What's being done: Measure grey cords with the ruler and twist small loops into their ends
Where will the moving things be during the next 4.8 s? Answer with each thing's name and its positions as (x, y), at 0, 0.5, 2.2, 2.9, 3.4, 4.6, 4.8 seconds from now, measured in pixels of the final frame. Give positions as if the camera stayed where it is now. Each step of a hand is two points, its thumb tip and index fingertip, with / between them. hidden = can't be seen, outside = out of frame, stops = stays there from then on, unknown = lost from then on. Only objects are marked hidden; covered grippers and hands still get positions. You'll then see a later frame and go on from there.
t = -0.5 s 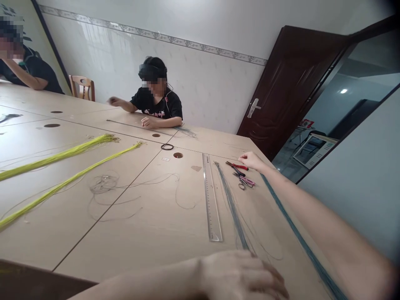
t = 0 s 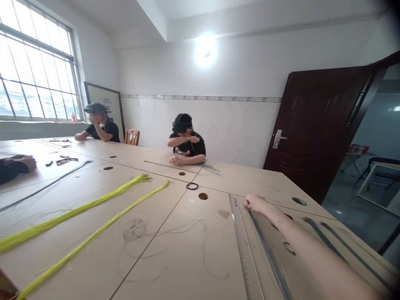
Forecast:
bundle of grey cords: (267, 250) (267, 250) outside outside outside outside outside
left hand: outside outside (266, 225)/(261, 213) unknown

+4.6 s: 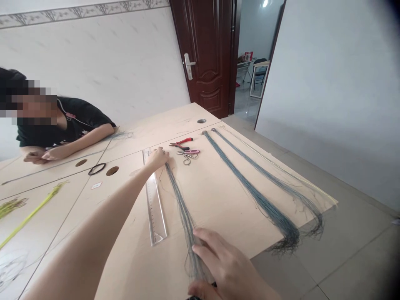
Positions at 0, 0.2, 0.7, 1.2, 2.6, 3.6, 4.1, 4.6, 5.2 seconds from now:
bundle of grey cords: (184, 212) (184, 211) (184, 212) (182, 208) (183, 202) (183, 199) (186, 225) (186, 229) (185, 235)
left hand: (169, 153)/(165, 151) (168, 155)/(164, 151) (173, 162)/(170, 154) (172, 156)/(168, 150) (161, 150)/(155, 149) (172, 160)/(171, 154) (173, 160)/(171, 155) unknown
right hand: (189, 293)/(194, 251) (188, 295)/(195, 250) (187, 296)/(194, 250) (204, 254)/(196, 251) (191, 250)/(191, 250) (175, 233)/(179, 215) outside outside/(229, 287) (215, 294)/(208, 273)

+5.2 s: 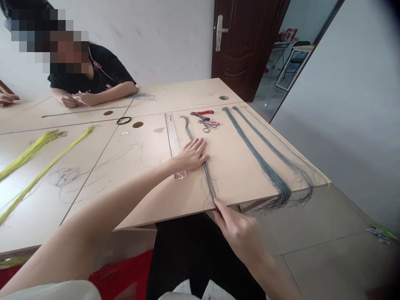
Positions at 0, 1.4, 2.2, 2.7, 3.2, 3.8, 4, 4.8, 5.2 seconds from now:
bundle of grey cords: (207, 171) (191, 153) stops
tangle of loose grey cords: (66, 178) (66, 178) (66, 178) (66, 178) (66, 178) (66, 178) (66, 178) (111, 180) (134, 166)
left hand: (208, 158)/(208, 144) (207, 157)/(207, 146) (211, 159)/(207, 143) (208, 171)/(203, 149) (102, 180)/(96, 169) (123, 207)/(131, 192) (76, 202)/(89, 196) (90, 179)/(93, 182) (73, 159)/(83, 163)
right hand: (219, 212)/(216, 201) (195, 140)/(195, 136) (176, 125)/(178, 120) (175, 118)/(177, 117) (143, 168)/(142, 166) (111, 178)/(103, 172) (131, 180)/(127, 174) (106, 171)/(114, 171) (118, 126)/(127, 132)

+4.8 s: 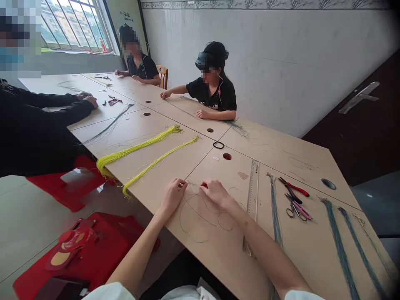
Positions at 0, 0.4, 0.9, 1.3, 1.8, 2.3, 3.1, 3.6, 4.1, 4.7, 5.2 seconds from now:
tangle of loose grey cords: (195, 192) (222, 204) (235, 206) (245, 211) (240, 204) (234, 208) (234, 211) (229, 209) stops
left hand: (188, 183)/(186, 185) (191, 169)/(192, 171) (185, 169)/(184, 167) (256, 185)/(258, 182) (250, 174)/(248, 179) (251, 176)/(247, 183) (253, 181)/(249, 186) (212, 206)/(211, 210) outside outside (235, 243)/(245, 247)
right hand: (198, 186)/(201, 188) (236, 174)/(235, 178) (276, 169)/(270, 173) (276, 174)/(268, 178) (258, 191)/(254, 194) (249, 192)/(245, 195) (257, 178)/(254, 181) outside unknown

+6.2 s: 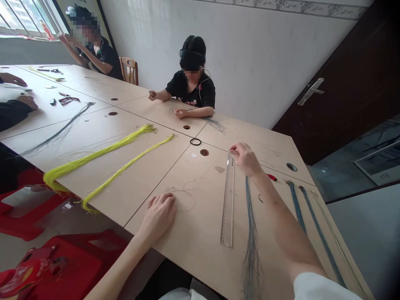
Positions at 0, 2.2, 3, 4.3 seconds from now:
left hand: (175, 205)/(177, 202) (184, 181)/(184, 187) (202, 232)/(204, 241) (193, 175)/(195, 175)
right hand: (229, 151)/(230, 152) (322, 153)/(309, 158) (198, 170)/(200, 171) (191, 173)/(197, 171)

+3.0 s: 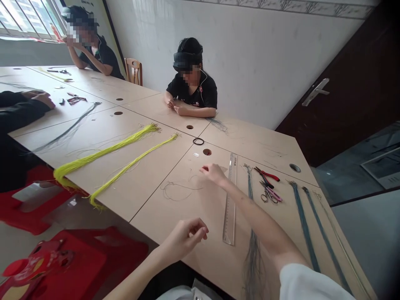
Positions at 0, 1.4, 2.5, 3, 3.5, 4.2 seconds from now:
left hand: (206, 228)/(207, 237) (197, 173)/(199, 173) (179, 178)/(179, 179) (252, 290)/(251, 289) outside (196, 209)/(194, 199)

